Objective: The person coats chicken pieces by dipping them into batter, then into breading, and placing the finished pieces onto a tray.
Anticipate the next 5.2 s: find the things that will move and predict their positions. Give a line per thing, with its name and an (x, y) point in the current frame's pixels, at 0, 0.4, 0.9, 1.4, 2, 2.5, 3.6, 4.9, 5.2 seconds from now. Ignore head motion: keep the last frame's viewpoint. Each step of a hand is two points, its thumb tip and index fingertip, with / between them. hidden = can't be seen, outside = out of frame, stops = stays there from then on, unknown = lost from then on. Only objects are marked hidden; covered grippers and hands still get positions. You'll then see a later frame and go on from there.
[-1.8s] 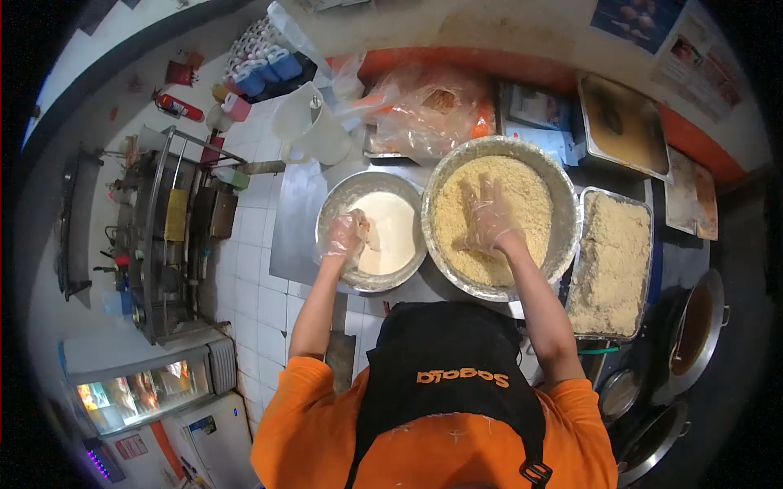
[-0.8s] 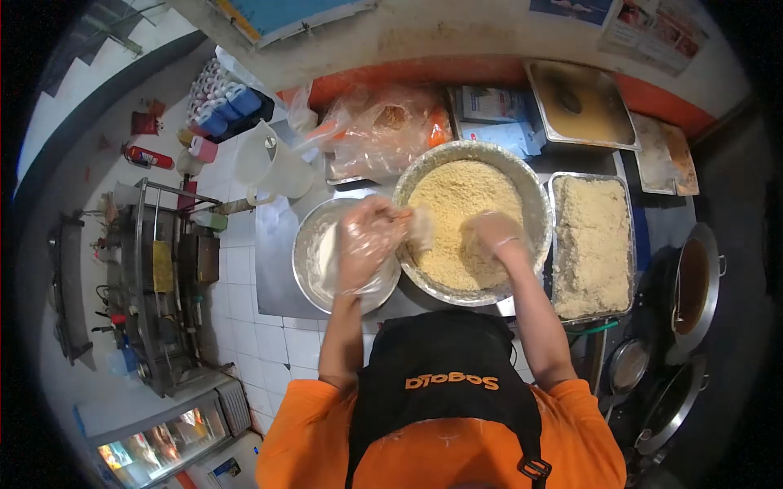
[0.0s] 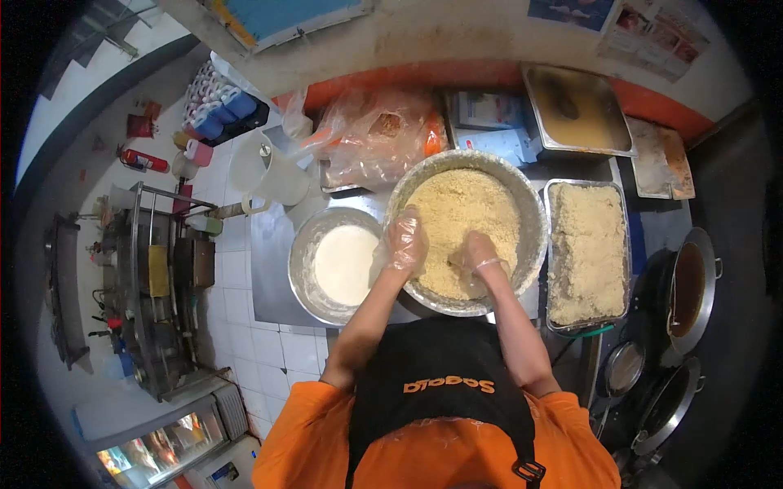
left hand: (419, 226)/(417, 214) (430, 260)/(435, 233) (407, 241)/(411, 206) (406, 234)/(411, 208) (419, 237)/(421, 209) (420, 244)/(418, 211) (414, 244)/(433, 207) (363, 233)/(361, 194) (375, 144)/(384, 123)
right hand: (462, 251)/(467, 243) (458, 241)/(453, 216) (455, 218)/(465, 216) (454, 221)/(469, 217) (471, 267)/(489, 239) (457, 258)/(468, 248) (453, 216)/(460, 215) (595, 288)/(618, 288) (618, 301)/(635, 301)

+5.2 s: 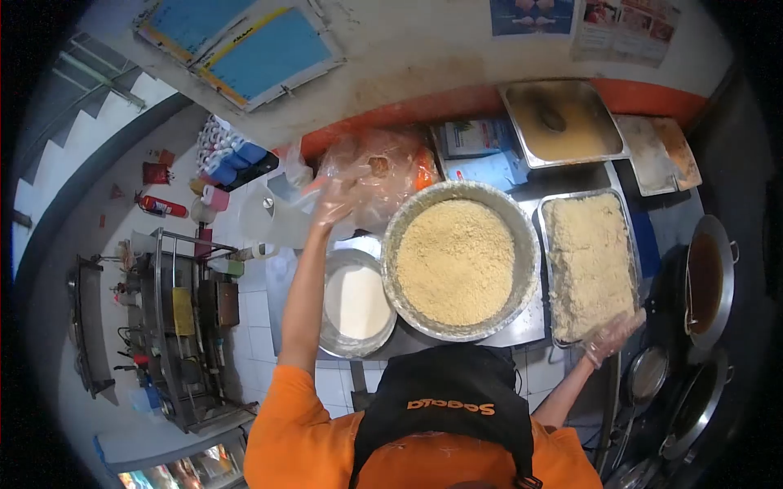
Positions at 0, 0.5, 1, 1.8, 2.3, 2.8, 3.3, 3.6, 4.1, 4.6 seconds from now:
chicken piece: hidden hidden (370, 166) (371, 297) (344, 305) (345, 304) (338, 306) (329, 305) (431, 245) (435, 245)
left hand: (362, 189)/(368, 167) (399, 164)/(399, 157) (356, 157)/(358, 151) (349, 298)/(356, 282) (347, 309)/(345, 298) (340, 303)/(336, 297) (330, 306)/(323, 301) (322, 300)/(315, 295) (405, 245)/(401, 241) (420, 246)/(415, 240)
right hand: (622, 312)/(642, 308) (653, 366)/(659, 357) (651, 322)/(654, 309) (384, 297)/(377, 287) (404, 284)/(401, 268) (419, 267)/(419, 224) (443, 268)/(443, 250) (419, 283)/(410, 244) (476, 260)/(478, 251) (454, 272)/(468, 258)

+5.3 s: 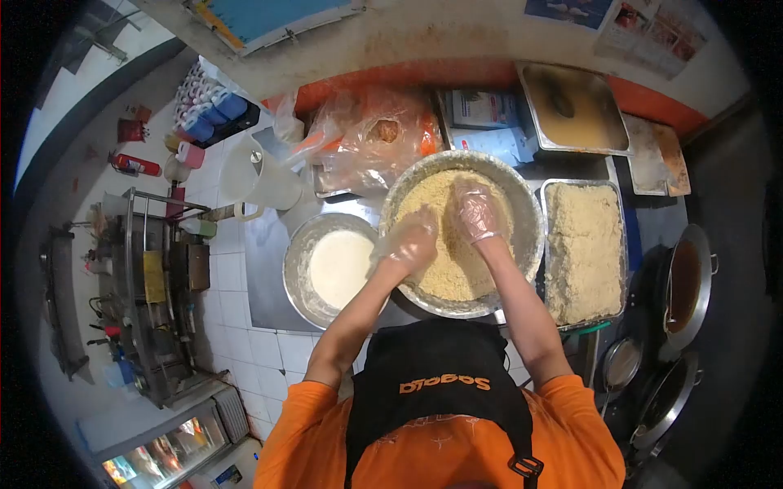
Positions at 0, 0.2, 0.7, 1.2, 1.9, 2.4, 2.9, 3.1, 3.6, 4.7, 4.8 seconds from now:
chicken piece: (441, 215) (441, 215) (458, 231) hidden hidden (466, 215) (576, 203) (573, 205) hidden hidden hidden
chicken piece: hidden hidden hidden hidden hidden hidden hidden hidden hidden (457, 207) (477, 223)
left hand: (423, 239)/(428, 210) (409, 234)/(414, 202) (411, 242)/(413, 211) (417, 250)/(414, 214) (425, 248)/(434, 220) (403, 272)/(417, 235) (380, 273)/(385, 233) (378, 269)/(380, 233) (360, 173)/(364, 150) (448, 199)/(451, 198) (458, 218)/(462, 213)
right hand: (449, 203)/(456, 187) (436, 219)/(448, 205) (460, 251)/(470, 223) (457, 264)/(469, 253) (467, 211)/(481, 202) (472, 208)/(473, 211) (591, 195)/(588, 206) (598, 202)/(603, 212) (572, 187)/(599, 187) (529, 243)/(539, 216) (487, 242)/(490, 215)

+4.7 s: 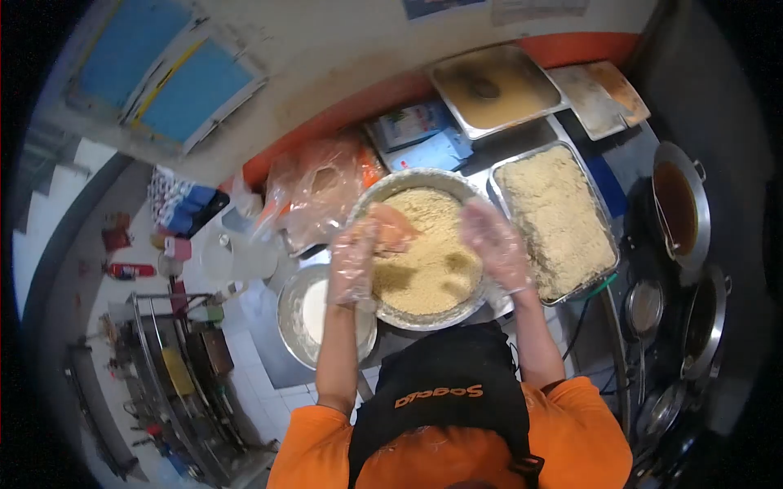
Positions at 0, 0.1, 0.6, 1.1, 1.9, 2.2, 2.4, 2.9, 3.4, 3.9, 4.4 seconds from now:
chicken piece: (391, 229) (413, 236) (406, 262) (403, 274) (386, 271) (354, 283) (320, 302) (328, 316) (312, 322) (321, 302) (407, 251)
left hand: (379, 225)/(385, 223) (392, 239)/(397, 233) (383, 263)/(383, 249) (388, 287)/(377, 244) (371, 282)/(367, 267) (339, 295)/(329, 285) (323, 307)/(317, 303) (324, 316)/(319, 315) (304, 327)/(299, 328) (317, 305)/(308, 302) (390, 254)/(385, 252)
right hand: (471, 237)/(474, 207) (425, 252)/(424, 225) (407, 275)/(406, 259) (405, 266)/(403, 246) (389, 259)/(386, 240) (386, 264)/(384, 247) (398, 260)/(397, 249) (384, 269)/(374, 228) (411, 262)/(398, 245) (411, 280)/(400, 264) (446, 242)/(447, 226)

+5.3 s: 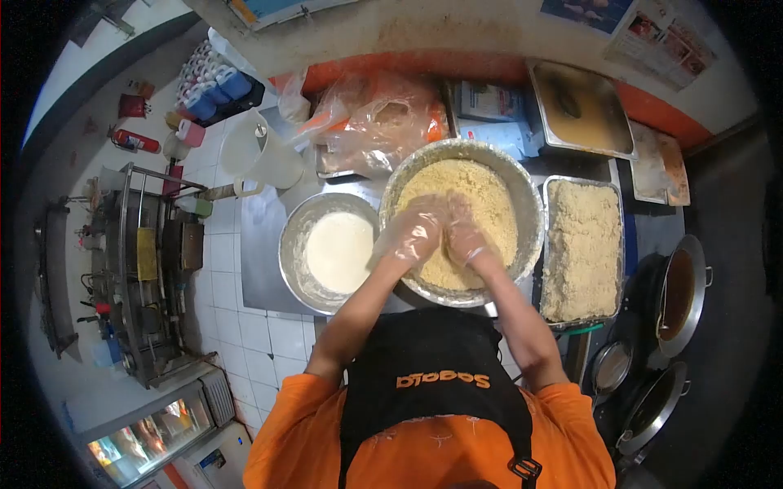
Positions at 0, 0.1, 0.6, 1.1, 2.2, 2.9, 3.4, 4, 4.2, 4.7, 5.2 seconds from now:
chicken piece: (455, 214) (456, 214) (462, 211) (454, 226) hidden (502, 208) hidden hidden hidden hidden hidden
left hand: (432, 221)/(444, 203) (436, 229)/(445, 207) (418, 214)/(419, 198) (416, 233)/(424, 206) (446, 242)/(459, 210) (381, 252)/(392, 200) (363, 245)/(367, 195) (398, 122)/(412, 107) (411, 104)/(415, 94) (410, 106)/(413, 99) (393, 123)/(397, 112)
right hand: (451, 228)/(436, 203) (463, 223)/(453, 201) (461, 206)/(473, 198) (460, 264)/(478, 246) (492, 212)/(492, 211) (519, 205)/(517, 202) (610, 233)/(617, 248) (623, 234)/(631, 232) (635, 272)/(640, 266) (626, 305)/(630, 300) (623, 279)/(624, 275)

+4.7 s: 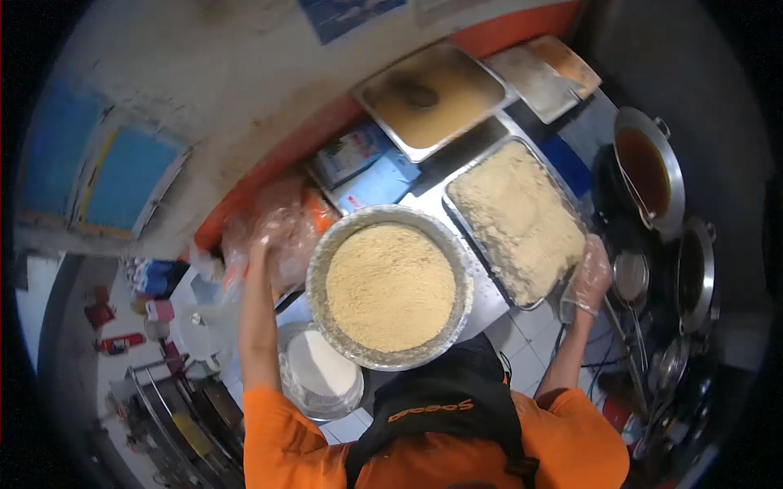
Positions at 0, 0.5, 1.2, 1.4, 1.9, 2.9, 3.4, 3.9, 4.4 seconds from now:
chicken piece: hidden hidden (196, 284) (174, 309) (274, 346) (306, 373) (295, 394) (299, 391) (373, 293)
clear plastic bag: (281, 235) (273, 247) (241, 291) (251, 260) stops
left hand: (286, 213)/(286, 203) (281, 242)/(278, 229) (185, 291)/(186, 275) (166, 311)/(165, 290) (267, 359)/(259, 340) (306, 373)/(301, 372) (289, 396)/(277, 395) (293, 385)/(287, 388) (363, 308)/(353, 309)
right hand: (589, 250)/(591, 240) (563, 243)/(562, 235) (280, 233)/(271, 216) (271, 240)/(261, 215) (296, 341)/(290, 330) (377, 334)/(335, 288) (387, 315)/(375, 293) (378, 330)/(358, 306) (412, 281)/(414, 263)

